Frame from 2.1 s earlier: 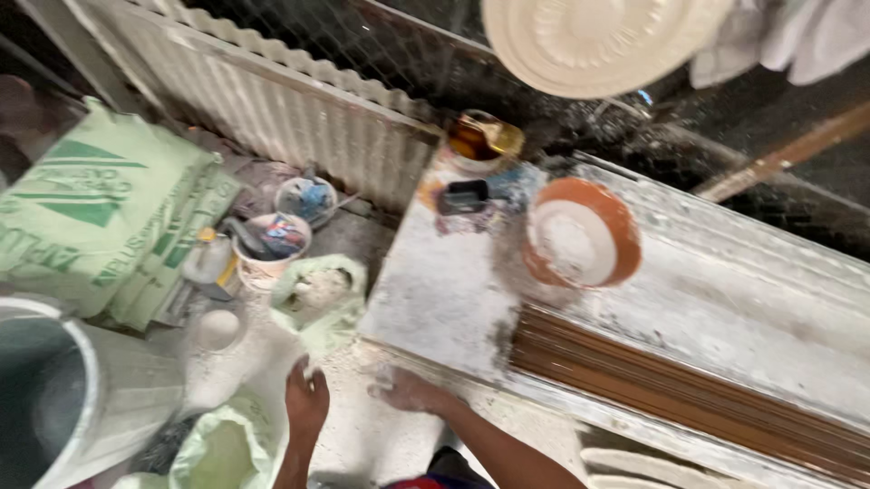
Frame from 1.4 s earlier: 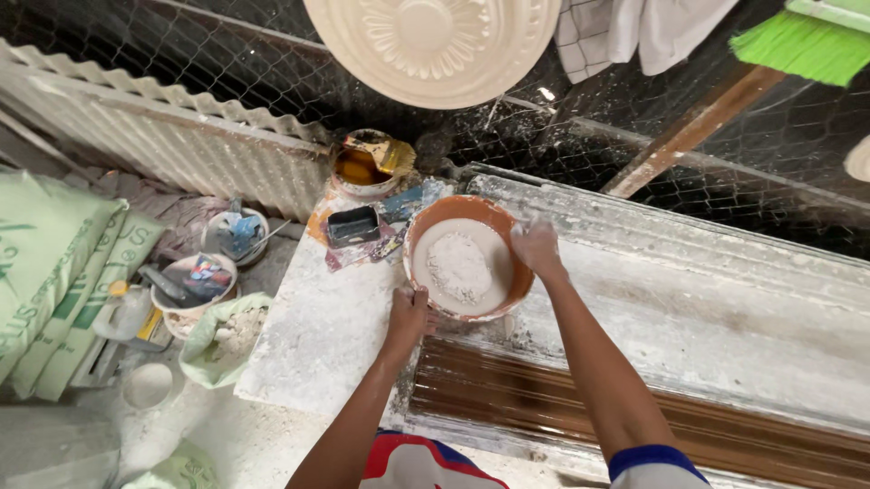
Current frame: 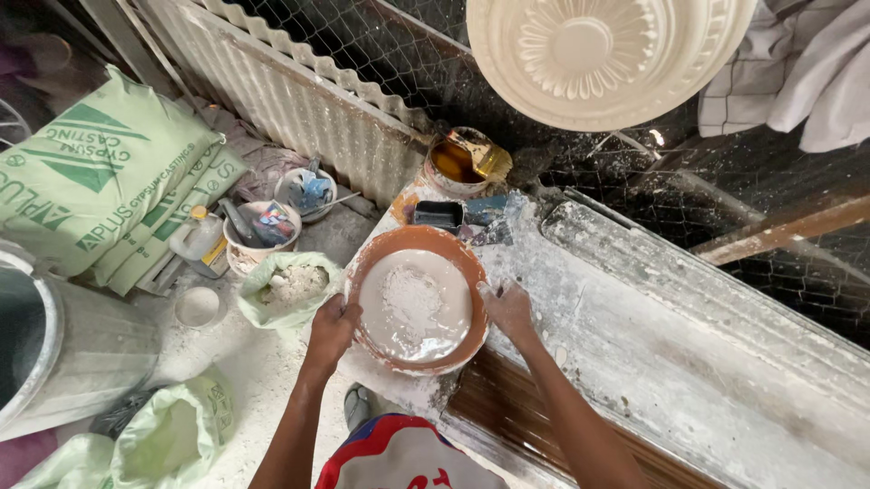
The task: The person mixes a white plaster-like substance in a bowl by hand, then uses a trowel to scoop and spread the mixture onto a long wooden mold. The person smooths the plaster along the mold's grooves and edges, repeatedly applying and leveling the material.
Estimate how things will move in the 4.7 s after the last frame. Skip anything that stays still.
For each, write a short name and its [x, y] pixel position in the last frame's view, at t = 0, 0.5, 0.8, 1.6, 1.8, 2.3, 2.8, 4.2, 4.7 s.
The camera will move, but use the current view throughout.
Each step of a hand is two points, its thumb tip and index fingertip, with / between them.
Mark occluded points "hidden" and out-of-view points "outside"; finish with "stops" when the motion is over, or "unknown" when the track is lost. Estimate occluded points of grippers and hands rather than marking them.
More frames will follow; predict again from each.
orange plastic mixing bowl: [417, 300] [414, 298] [413, 301] [396, 300] [394, 295] [377, 290] [386, 290] [376, 298] [308, 278]
left hand: [358, 308]/[359, 315] [354, 309]/[346, 301] [354, 307]/[348, 296] [351, 286]/[339, 272] [357, 285]/[346, 271] [359, 274]/[351, 259] [362, 277]/[350, 263] [351, 294]/[343, 284] [343, 297]/[329, 277]
right hand: [482, 288]/[495, 297] [418, 310]/[408, 287] [411, 312]/[419, 312] [457, 293]/[458, 283] [458, 298]/[457, 284] [451, 309]/[453, 301] [446, 316]/[453, 305] [422, 311]/[438, 289] [432, 287]/[430, 290]

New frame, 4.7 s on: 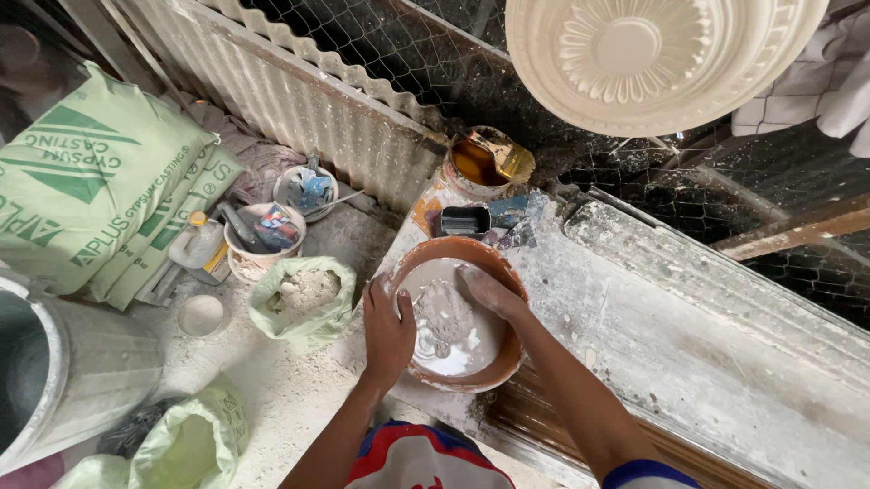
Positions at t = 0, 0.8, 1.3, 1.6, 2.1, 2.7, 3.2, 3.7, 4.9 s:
right hand: [467, 269]/[461, 270] [464, 271]/[459, 278] [463, 271]/[458, 276] [452, 282]/[458, 286] [451, 332]/[454, 329] [432, 283]/[429, 295] [434, 311]/[442, 313] [437, 346]/[439, 323] [444, 316]/[440, 300]

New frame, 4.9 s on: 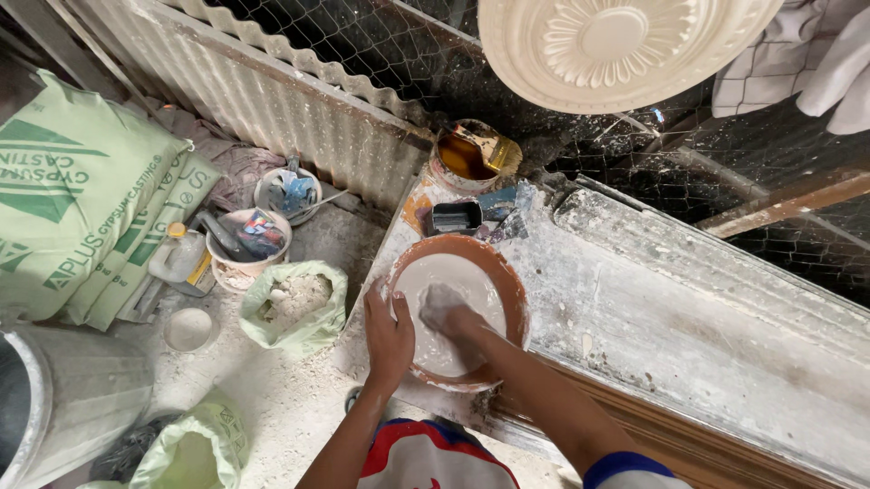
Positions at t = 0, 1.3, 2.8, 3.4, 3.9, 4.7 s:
orange plastic mixing bowl: [455, 311] [460, 307] [464, 304] [458, 300] [449, 294] [445, 304]
left hand: [400, 293]/[383, 275] [402, 287]/[389, 268] [414, 293]/[396, 262] [408, 286]/[389, 256] [399, 285]/[379, 254] [392, 285]/[378, 257]

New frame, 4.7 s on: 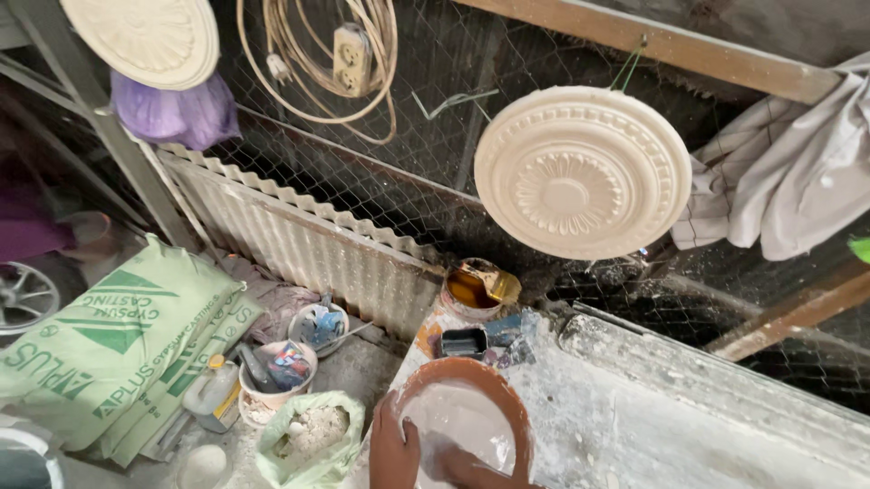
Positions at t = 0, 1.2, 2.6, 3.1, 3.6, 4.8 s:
orange plastic mixing bowl: [457, 435] [477, 433] [485, 429] [488, 430] stops
left hand: [406, 415]/[393, 387] [414, 414]/[404, 385] [423, 411]/[412, 381] stops

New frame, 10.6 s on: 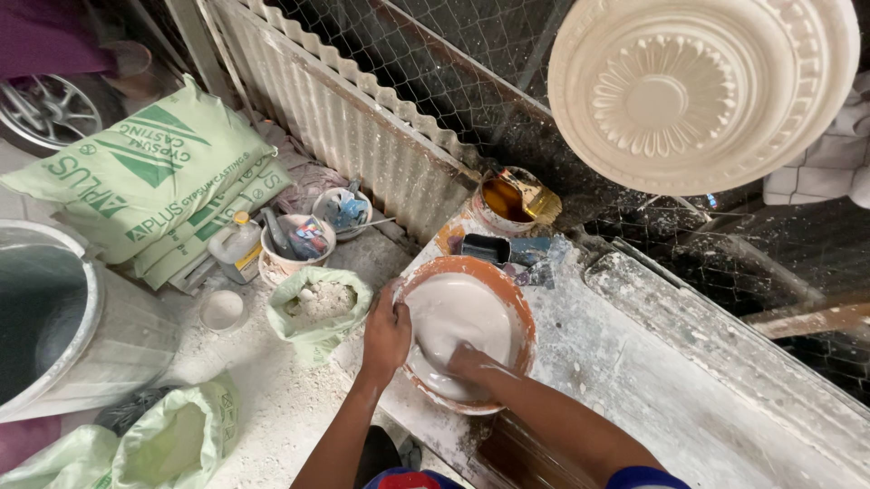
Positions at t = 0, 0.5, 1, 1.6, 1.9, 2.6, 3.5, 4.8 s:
right hand: [436, 360]/[437, 364] [450, 366]/[452, 371] [443, 338]/[445, 343] [435, 358]/[437, 365] [453, 374]/[459, 380] [453, 346]/[459, 351] [437, 354]/[445, 359] [456, 346]/[448, 324]

